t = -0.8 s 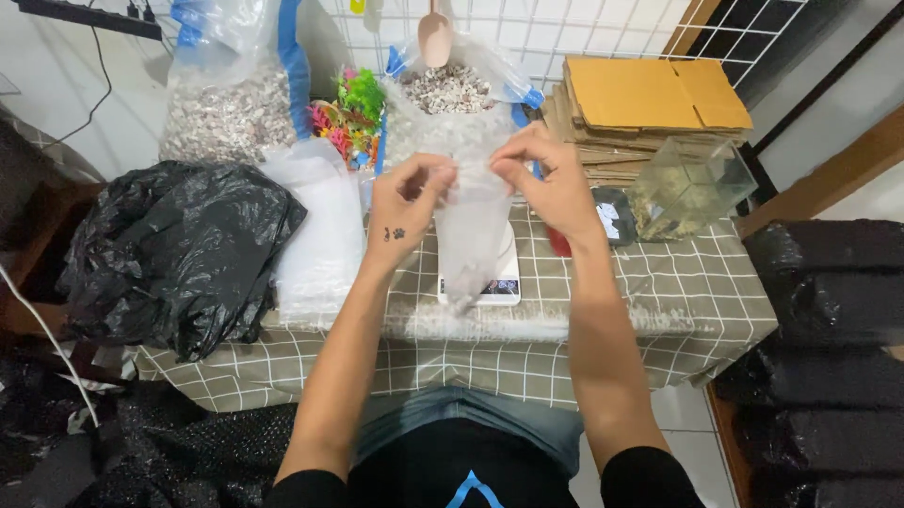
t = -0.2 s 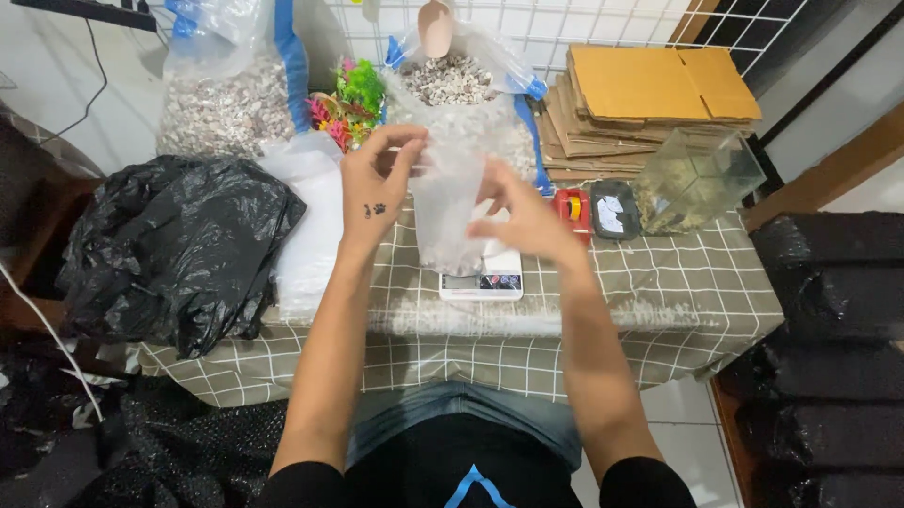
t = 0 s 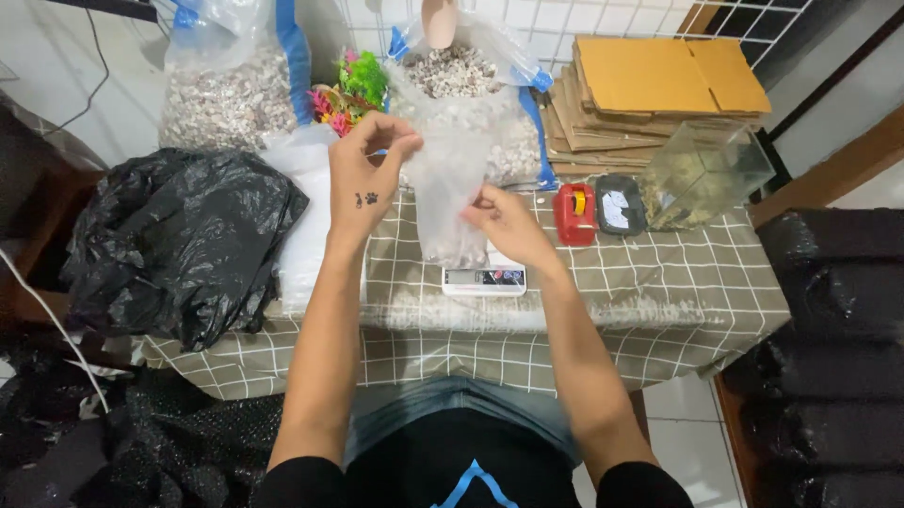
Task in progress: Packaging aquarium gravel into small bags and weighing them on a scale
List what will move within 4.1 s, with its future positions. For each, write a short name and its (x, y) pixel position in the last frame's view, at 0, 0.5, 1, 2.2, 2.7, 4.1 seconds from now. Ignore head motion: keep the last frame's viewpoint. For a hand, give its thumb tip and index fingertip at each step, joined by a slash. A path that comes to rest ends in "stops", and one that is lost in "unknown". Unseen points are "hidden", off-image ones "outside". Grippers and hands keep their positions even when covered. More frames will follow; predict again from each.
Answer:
small clear plastic bag of gravel: (451, 205) (440, 210) (449, 201) (458, 209) (447, 200) (479, 181)
left hand: (416, 134)/(410, 132) (406, 148)/(404, 149) (415, 143)/(409, 136) (447, 168)/(454, 148) (372, 105)/(372, 97) (384, 136)/(394, 160)
right hand: (458, 208)/(456, 202) (462, 196)/(459, 204) (469, 196)/(476, 183) (466, 211)/(482, 198) (465, 210)/(479, 201) (526, 180)/(523, 190)

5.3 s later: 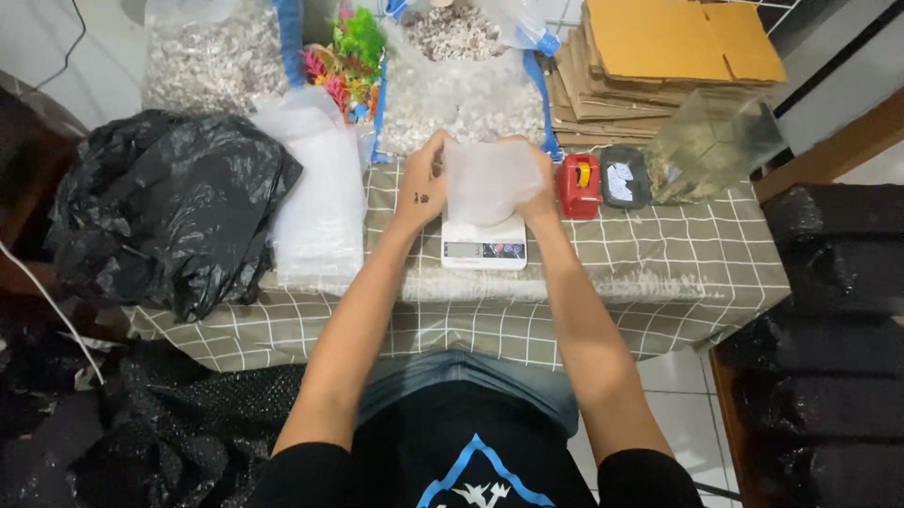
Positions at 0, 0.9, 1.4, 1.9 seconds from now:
small clear plastic bag of gravel: (489, 179) (521, 159) (479, 127) (476, 127)
left hand: (460, 160)/(459, 158) (482, 170)/(487, 149) (469, 153)/(452, 153) (473, 150)/(464, 132)
right hand: (500, 163)/(494, 153) (511, 147)/(507, 143) (521, 138)/(502, 143) (502, 152)/(504, 144)

